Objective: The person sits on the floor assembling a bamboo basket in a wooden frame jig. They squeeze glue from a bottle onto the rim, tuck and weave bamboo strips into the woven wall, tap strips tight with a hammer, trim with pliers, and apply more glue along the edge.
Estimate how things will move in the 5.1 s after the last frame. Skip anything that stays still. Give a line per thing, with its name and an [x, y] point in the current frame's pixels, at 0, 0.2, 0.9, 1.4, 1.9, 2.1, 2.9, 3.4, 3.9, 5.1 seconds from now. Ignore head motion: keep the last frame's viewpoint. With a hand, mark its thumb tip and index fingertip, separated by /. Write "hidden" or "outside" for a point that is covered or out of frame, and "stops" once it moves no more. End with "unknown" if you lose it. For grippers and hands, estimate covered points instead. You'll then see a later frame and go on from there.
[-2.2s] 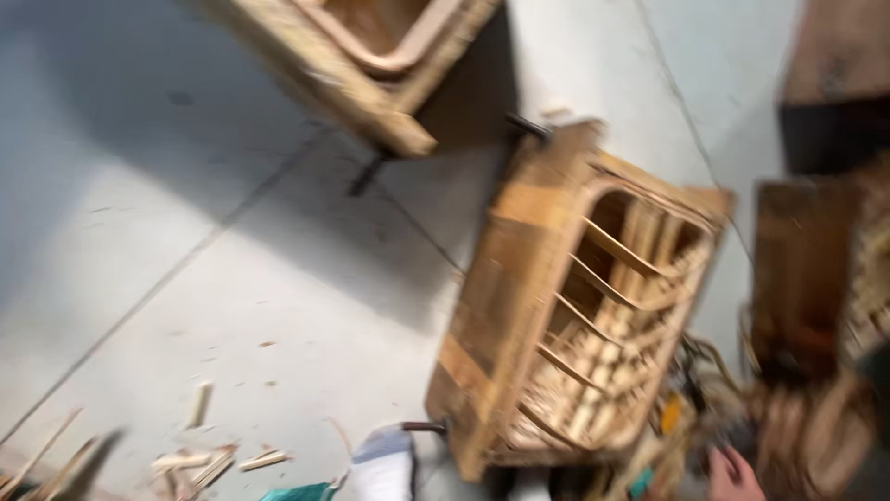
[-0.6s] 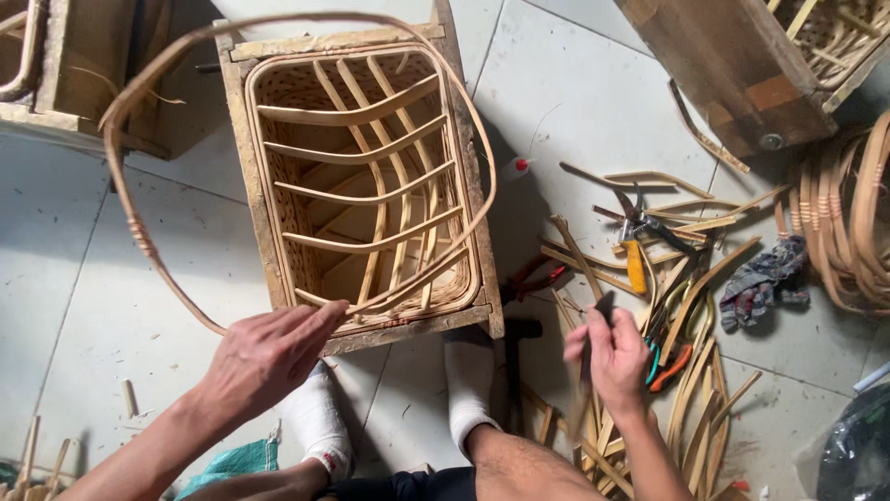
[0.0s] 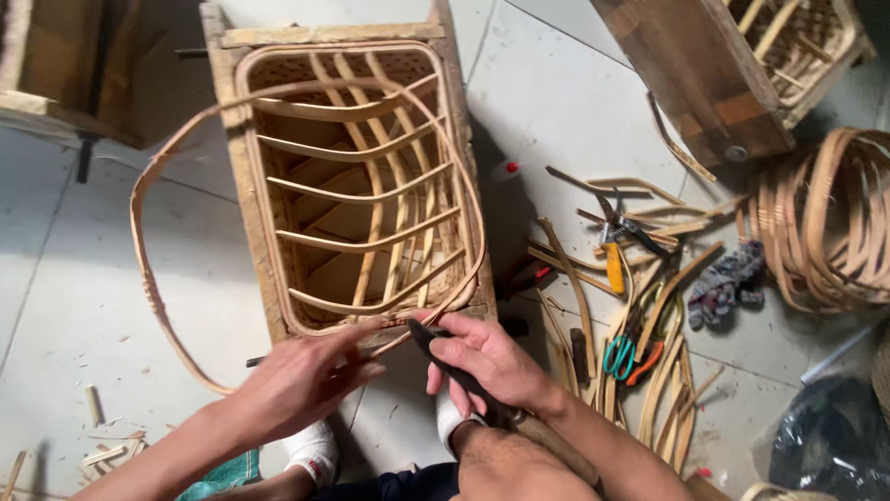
wooden jig with bamboo basket: [353, 184] [353, 184] [353, 184] [353, 184] [353, 184] [353, 184] [353, 184] [366, 189] [378, 155] [374, 176]
thin bamboo hoop: [309, 234] [320, 222] [327, 215] [261, 199] [232, 214] [228, 207] [47, 280] [34, 358] stops
dark-bladed knife: [494, 401] [517, 394] [509, 409] [496, 430] [502, 427] [507, 428] [585, 342] [574, 359] stops
left hand: [359, 374]/[373, 328] [367, 371]/[379, 338] [374, 375]/[379, 342] [340, 420]/[368, 356] [319, 435]/[348, 382] [311, 423]/[338, 373] [171, 373]/[166, 350] [321, 376]/[296, 336] [298, 362]/[276, 323] [328, 364]/[293, 315]
right hand: [443, 338]/[418, 306] [465, 332]/[446, 300] [457, 353]/[435, 321] [437, 379]/[408, 352] [455, 374]/[426, 365] [460, 371]/[433, 353] [570, 317]/[574, 316] [526, 342]/[518, 337] [450, 328]/[450, 319] [381, 330]/[376, 319]

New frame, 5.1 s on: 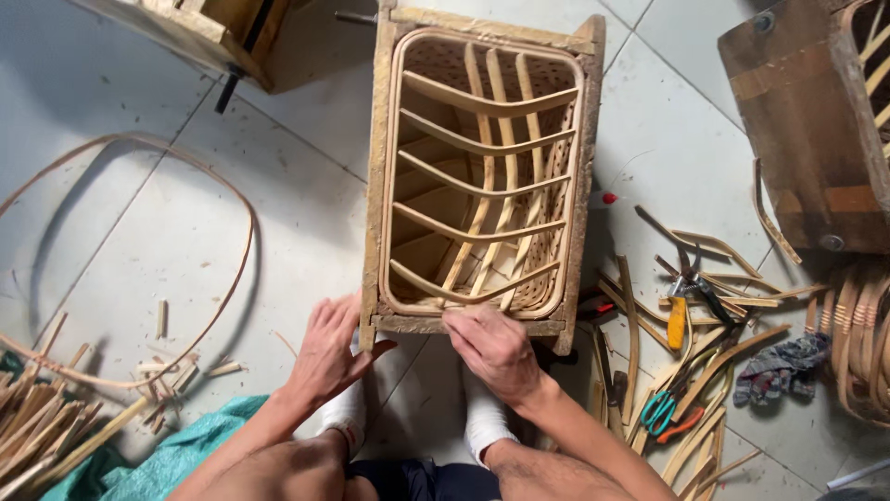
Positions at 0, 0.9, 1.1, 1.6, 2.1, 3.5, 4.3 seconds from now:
wooden jig with bamboo basket: [481, 178] [465, 178] [466, 178] [473, 186] [481, 193] [484, 189] [510, 176]
left hand: [380, 345]/[362, 290] [397, 356]/[407, 331] [399, 357]/[408, 334] [404, 358]/[416, 331] [398, 358]/[429, 318] stops
right hand: [451, 329]/[449, 318] [436, 323]/[435, 314] [435, 322]/[434, 314] [437, 328]/[434, 315] [455, 329]/[455, 319] [451, 320]/[448, 310] [607, 222]/[637, 202]

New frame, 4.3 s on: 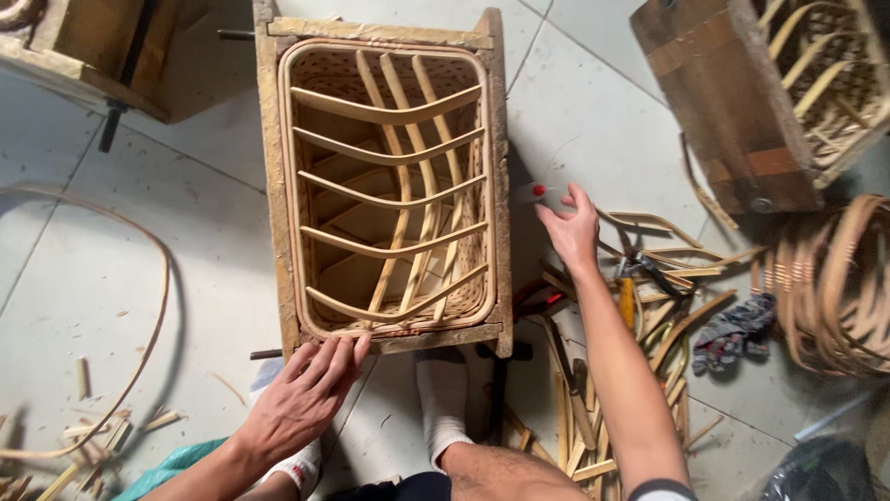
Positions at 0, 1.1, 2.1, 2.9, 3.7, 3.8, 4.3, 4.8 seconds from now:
wooden jig with bamboo basket: [387, 188] [396, 175] [393, 169] [396, 172] [391, 178] [392, 176] [390, 179] [385, 183]
glue bottle with red nozzle: [528, 193] [435, 352] [397, 341] [466, 307] [532, 201] stops
left hand: [341, 384]/[361, 336] [356, 369]/[374, 323] [358, 360]/[375, 324] [351, 364]/[372, 327] [345, 365]/[370, 330] [346, 364]/[370, 329] [357, 364]/[360, 326] [343, 370]/[360, 323]
right hand: [545, 210]/[571, 187] [460, 360]/[453, 324] [441, 348]/[418, 312] [488, 318]/[489, 281] [544, 216]/[559, 201] [550, 252]/[554, 245] [388, 328]/[401, 333] [387, 328]/[405, 332]

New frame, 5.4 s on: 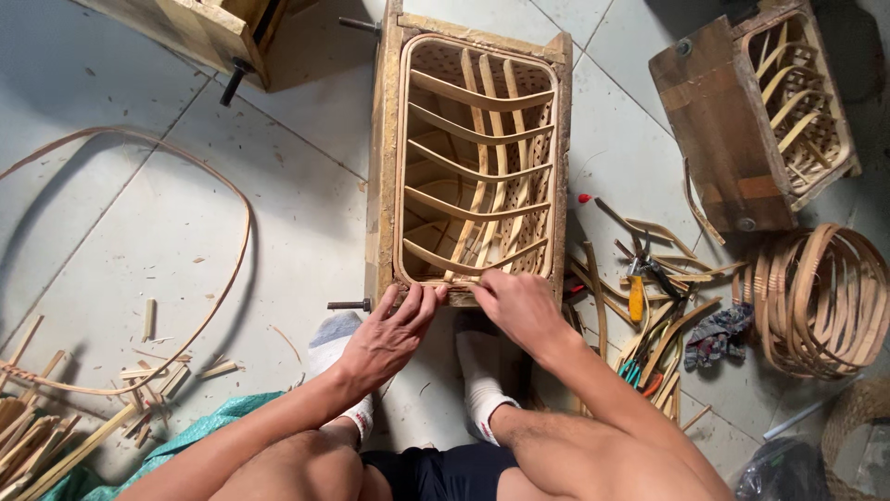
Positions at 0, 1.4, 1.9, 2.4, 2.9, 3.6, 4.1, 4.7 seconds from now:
left hand: [412, 329]/[438, 285] [407, 341]/[430, 295] [405, 344]/[424, 299] [407, 336]/[430, 291] [397, 322]/[405, 297] [412, 299]/[415, 285] [413, 294]/[413, 282] [420, 294]/[413, 287]
right hand: [473, 291]/[484, 293] [456, 300]/[441, 334] [445, 296]/[443, 335] [443, 294]/[444, 327] [438, 292]/[445, 326] [429, 291]/[437, 327] [475, 348]/[474, 376] [449, 295]/[459, 325]

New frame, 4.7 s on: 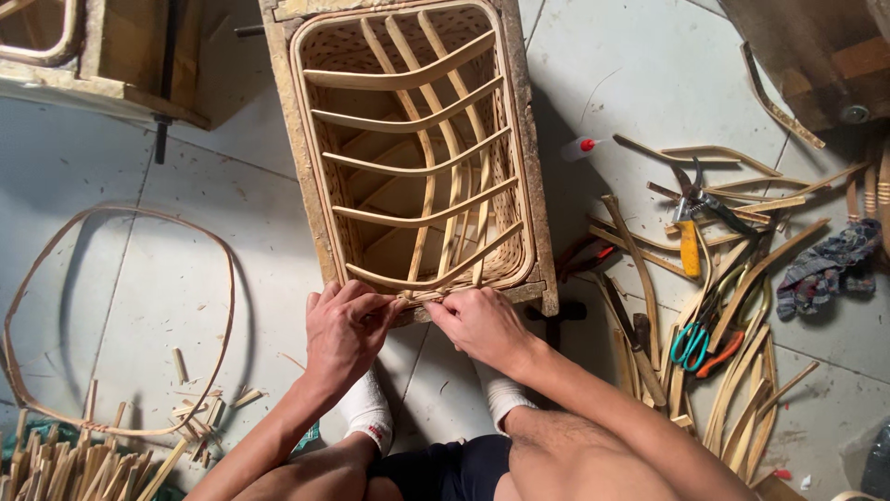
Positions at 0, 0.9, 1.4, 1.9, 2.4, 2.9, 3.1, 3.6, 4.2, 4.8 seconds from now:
wooden jig with bamboo basket: [410, 153] [407, 152] [428, 142] [429, 141] [421, 153] [423, 140] [420, 142] stops
thin bamboo hoop: [120, 320] [120, 320] [130, 318] [13, 494] hidden hidden hidden hidden hidden hidden
glue bottle with red nozzle: [577, 149] [577, 149] [577, 149] [577, 149] [577, 149] [614, 47] [445, 6] outside [293, 8] outside
left hand: [400, 306]/[393, 298] [409, 303]/[393, 296] [241, 338]/[229, 330] [156, 489]/[133, 479] [343, 292]/[310, 250] [316, 148]/[317, 138] [329, 141]/[317, 129] stops
right hand: [431, 302]/[451, 332] [483, 307]/[489, 331] [562, 277]/[574, 256] [554, 283]/[572, 251] [594, 168]/[629, 138] [588, 67]/[602, 39] [458, 15]/outside outside outside outside

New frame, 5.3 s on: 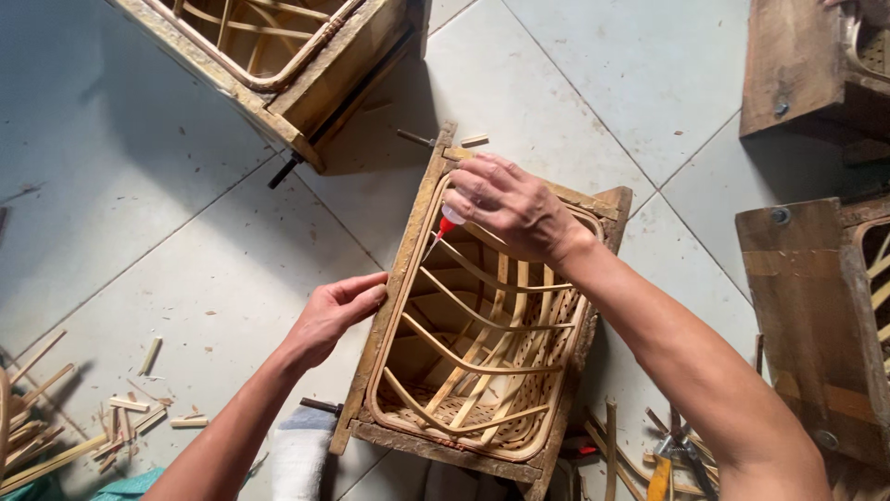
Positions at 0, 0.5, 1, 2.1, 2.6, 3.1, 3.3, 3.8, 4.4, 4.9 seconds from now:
wooden jig with bamboo basket: [481, 317] [483, 317] [477, 318] [474, 318] [468, 318] [465, 321] [462, 323] [465, 324] stops
glue bottle with red nozzle: [453, 213] [434, 214] [494, 158] [551, 196] [579, 217] [612, 235] [626, 248] [622, 240] [591, 225] [591, 227]
left hand: [380, 289]/[391, 274] [377, 297]/[386, 282] [376, 304]/[382, 284] [380, 364]/[372, 304] [369, 366]/[364, 306] [356, 367]/[353, 304] [353, 368]/[351, 306] [356, 367]/[353, 305] [363, 367]/[362, 302] [364, 367]/[364, 302]
right hand: [465, 204]/[452, 190] [440, 204]/[420, 194] [506, 153]/[501, 134] [558, 208]/[564, 190] [591, 227]/[594, 213] [618, 243]/[625, 229] [624, 258]/[637, 242] [624, 250]/[633, 236] [597, 234]/[604, 217] [593, 243]/[608, 228]

